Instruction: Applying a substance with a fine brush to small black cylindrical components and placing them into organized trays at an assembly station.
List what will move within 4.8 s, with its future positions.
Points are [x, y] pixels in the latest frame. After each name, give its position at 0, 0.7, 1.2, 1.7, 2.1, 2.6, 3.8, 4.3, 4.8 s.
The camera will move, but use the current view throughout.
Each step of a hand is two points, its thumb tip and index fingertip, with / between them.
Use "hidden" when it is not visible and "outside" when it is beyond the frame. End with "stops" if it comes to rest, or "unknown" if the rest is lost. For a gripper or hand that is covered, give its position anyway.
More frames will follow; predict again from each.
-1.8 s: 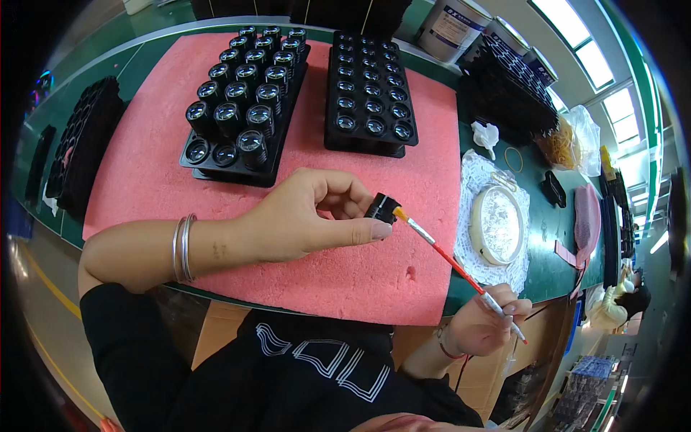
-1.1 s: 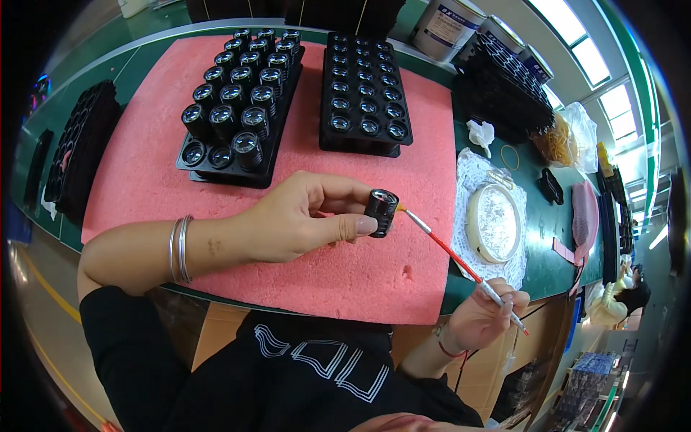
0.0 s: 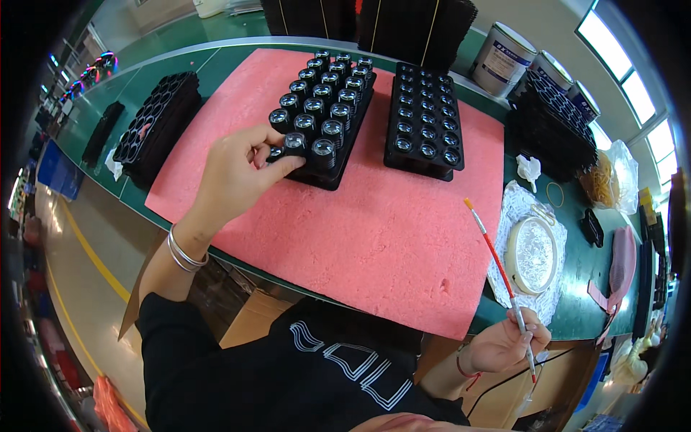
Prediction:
fine red brush: [507, 285] [512, 287] [519, 296] [545, 305] [543, 302] [555, 305] [565, 319] [564, 313] [511, 304]
black perforated tray: [425, 114] [418, 119] [410, 108] [578, 116] [566, 121] [563, 110] stops
black cylindrical component: hidden hidden hidden hidden hidden hidden [424, 236] [436, 237] [444, 236]
left hand: [290, 167]/[278, 149] [455, 118]/[416, 75] [463, 108]/[413, 70] [586, 133]/[587, 90] [576, 148]/[577, 99] [418, 169]/[432, 118] [412, 249]/[429, 229] [423, 255]/[433, 233] [435, 257]/[436, 236]
right hand: [531, 336]/[530, 324] [527, 341]/[529, 329] [529, 349]/[532, 334] [527, 374]/[528, 360] [526, 374]/[530, 356] [531, 368]/[536, 352] [579, 356]/[575, 338] [587, 346]/[577, 332] [545, 353]/[547, 341]

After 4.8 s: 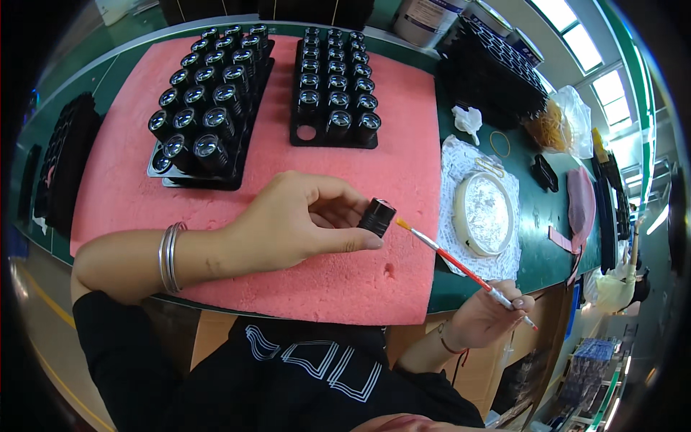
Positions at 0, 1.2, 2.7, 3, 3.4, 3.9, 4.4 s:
fine red brush: [471, 273] [478, 262] [468, 275] [475, 268] [495, 264] [493, 261] [491, 260]
black cylindrical component: [376, 218] [378, 216] [380, 226] [381, 227] [275, 236] [163, 147] [162, 148]
left hand: [368, 247]/[367, 219] [367, 244]/[377, 212] [372, 250]/[386, 224] [367, 253]/[381, 224] [256, 253]/[259, 215] [159, 170]/[150, 149] [82, 106]/[60, 97]
right hand: [519, 319]/[519, 307] [518, 317]/[513, 296] [524, 320]/[513, 301] [521, 317]/[508, 299] [525, 317]/[517, 296] stops

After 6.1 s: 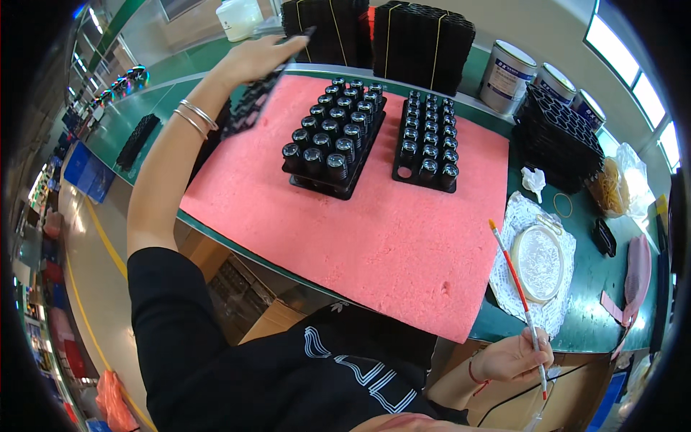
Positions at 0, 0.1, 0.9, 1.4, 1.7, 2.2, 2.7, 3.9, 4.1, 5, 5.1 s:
fine red brush: [526, 308] [527, 310] [525, 311] [524, 312] [526, 312] [526, 311] [530, 309] [570, 338] [570, 330] [551, 318] [521, 310]
black perforated tray: [257, 95] [293, 101] [335, 128] [332, 129] [334, 127] [333, 125] [339, 124] stops
black cylindrical component: [428, 170] [428, 170] [428, 170] [428, 170] [428, 170] [428, 170] [428, 170] [428, 256] [424, 254] [435, 242] [439, 241]
left hand: [285, 44]/[284, 46] [364, 64]/[342, 18] [389, 104]/[359, 69] [387, 105]/[365, 81] [387, 102]/[367, 83] [385, 104]/[373, 78] [412, 118]/[388, 76] [417, 264]/[430, 248] [416, 263]/[432, 247] [422, 258]/[429, 236] [426, 260]/[433, 241]
right hand: [546, 356]/[540, 340] [546, 359]/[542, 342] [546, 357]/[538, 342] [545, 360]/[536, 344] [547, 357]/[537, 343] [547, 357]/[537, 343] [550, 359]/[539, 344] [576, 364]/[575, 354] [581, 357]/[577, 347] [573, 361]/[569, 351] [557, 353]/[554, 342]

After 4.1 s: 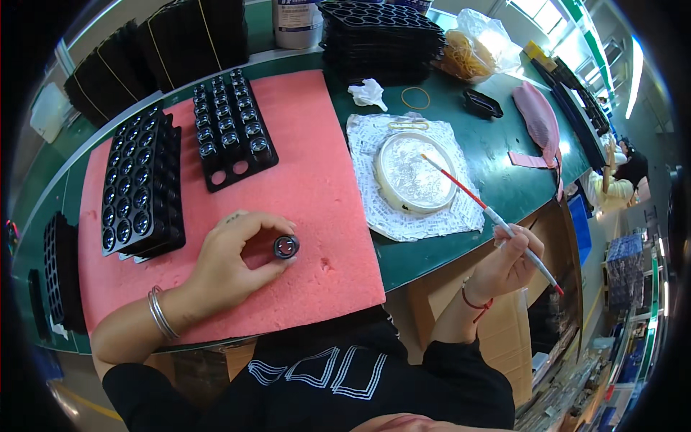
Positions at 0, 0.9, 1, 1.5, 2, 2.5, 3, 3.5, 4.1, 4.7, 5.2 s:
fine red brush: [497, 218] [467, 216] [426, 231] [411, 234] [415, 234] [432, 219] [435, 221] [435, 222] [437, 213] [485, 226] [427, 230]
black cylindrical component: [284, 247] [284, 230] [287, 227] [287, 227] [287, 228] [136, 91] [155, 99] [149, 103] stops
black cylindrical component: [260, 150] [260, 150] [260, 150] [260, 150] [260, 150] [260, 150] [260, 150] [260, 150] [273, 161] [296, 195] [301, 194]
left hand: [282, 260]/[286, 236] [281, 255]/[275, 228] [285, 257]/[281, 230] [287, 255]/[284, 229] [283, 252]/[292, 220] [142, 118]/[136, 93] [157, 108]/[154, 91] [258, 217]/[252, 170] [281, 194]/[282, 164] [297, 220]/[294, 189] [305, 216]/[305, 193]
right hand: [527, 239]/[516, 228] [520, 243]/[508, 237] [496, 251]/[485, 244] [486, 245]/[469, 242] [485, 244]/[468, 241] [491, 249]/[470, 245] [489, 250]/[474, 249] [490, 256]/[472, 249] [496, 255]/[482, 241] [523, 246]/[504, 237] [495, 261]/[487, 247]

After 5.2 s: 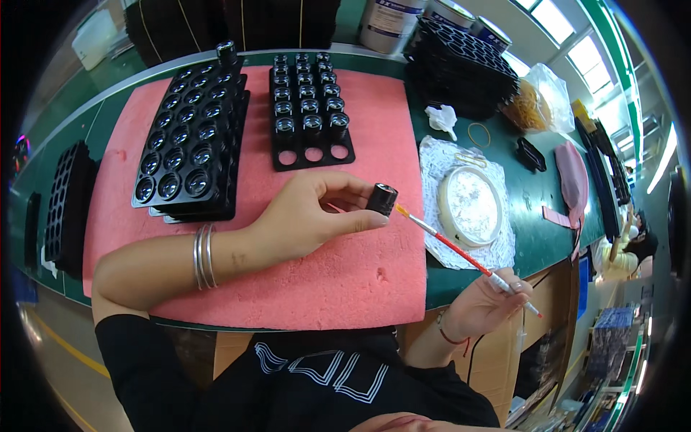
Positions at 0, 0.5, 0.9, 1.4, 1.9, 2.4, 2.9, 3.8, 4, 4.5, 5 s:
fine red brush: [473, 261] [469, 257] [478, 253] [464, 255] [464, 251] [482, 248] [489, 245] [488, 248] [485, 247] stops
black cylindrical component: [381, 201] [381, 206] [382, 205] [377, 199] [377, 199] [391, 212] [198, 49] [202, 60] stops
left hand: [377, 223]/[377, 200] [378, 226]/[384, 204] [377, 228]/[385, 205] [377, 225]/[375, 203] [376, 215]/[382, 198] [377, 255]/[386, 211] [198, 57]/[197, 45] [323, 194]/[314, 160] [330, 222]/[329, 144] [342, 210]/[342, 159] [343, 200]/[339, 153]
right hand: [523, 301]/[521, 287] [520, 297]/[519, 284] [522, 297]/[522, 285] [515, 296]/[509, 289] [507, 296]/[511, 282] [509, 298]/[515, 280] [515, 296]/[518, 278] [515, 292]/[517, 280] [513, 292]/[516, 282] [513, 295]/[516, 286] [508, 303]/[517, 289]

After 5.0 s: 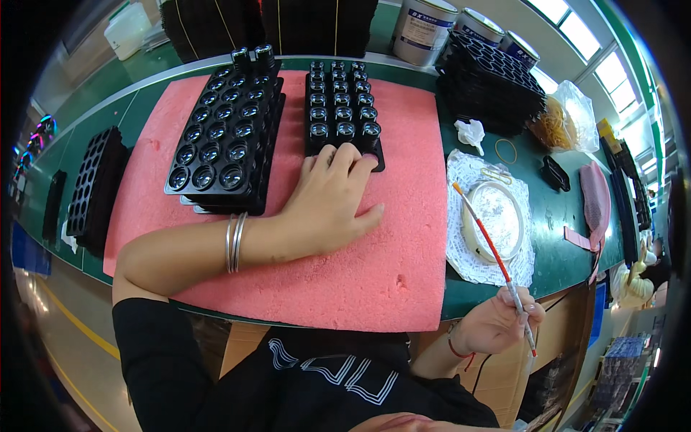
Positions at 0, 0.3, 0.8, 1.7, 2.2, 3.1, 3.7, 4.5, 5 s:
fine red brush: [502, 267] [503, 267] [505, 266] [542, 290] [533, 290] [508, 252] [496, 251] [536, 266] [489, 257]
black perforated tray: [341, 118] [376, 144] [397, 158] stops
black cylindrical component: [318, 135] [354, 167] [373, 181] [397, 262] [403, 252] [399, 193] stops
left hand: [372, 206]/[371, 160] [382, 229]/[403, 198] [357, 223]/[355, 181] [374, 270]/[399, 248] [389, 268]/[400, 244] [400, 214]/[396, 199] stops
right hand: [522, 321]/[532, 307] [521, 323]/[533, 308] [528, 317]/[532, 307] [558, 325]/[553, 306] [554, 314]/[543, 301] [550, 299]/[545, 287] [545, 303]/[537, 286] [556, 296]/[547, 283] [541, 307]/[535, 289]

